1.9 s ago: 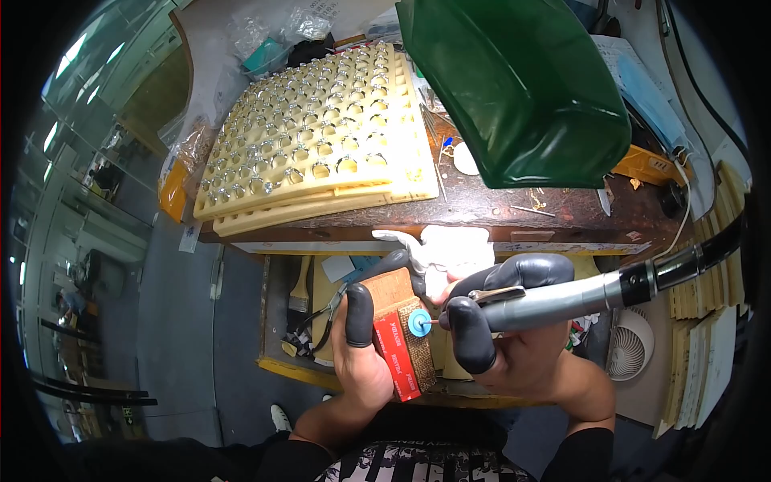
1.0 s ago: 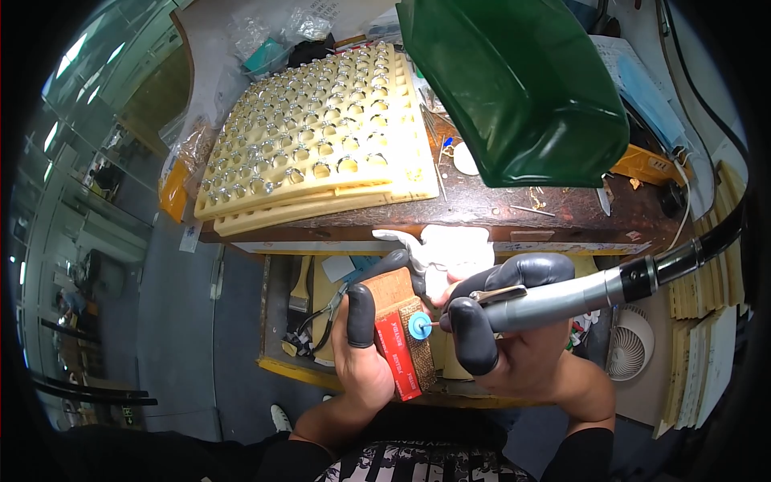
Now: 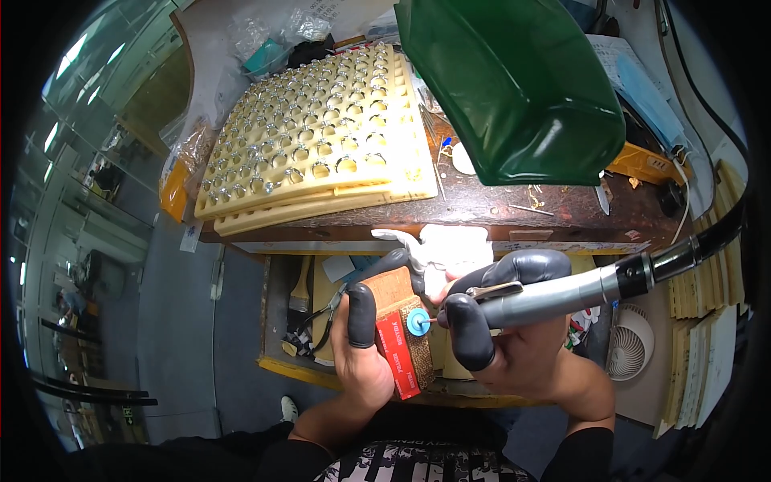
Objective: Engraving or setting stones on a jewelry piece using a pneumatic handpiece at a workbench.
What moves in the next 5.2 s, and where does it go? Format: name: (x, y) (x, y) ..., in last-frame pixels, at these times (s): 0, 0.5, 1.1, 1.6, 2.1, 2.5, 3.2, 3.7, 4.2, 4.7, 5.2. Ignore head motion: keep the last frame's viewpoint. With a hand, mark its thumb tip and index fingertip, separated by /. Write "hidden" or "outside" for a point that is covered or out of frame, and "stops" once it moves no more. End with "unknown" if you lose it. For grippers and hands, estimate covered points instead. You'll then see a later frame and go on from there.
orange abrasive block with red label: (396, 333) (396, 332) (395, 332) (393, 332) (394, 332) (394, 331) (393, 331) (380, 331) stops
left hand: (346, 293)/(393, 258) (346, 292)/(394, 257) (347, 290)/(395, 260) (348, 293)/(393, 257) (345, 291)/(392, 258) (342, 291)/(391, 258) (341, 290)/(390, 258) (344, 261)/(391, 252) (355, 260)/(400, 248) stops

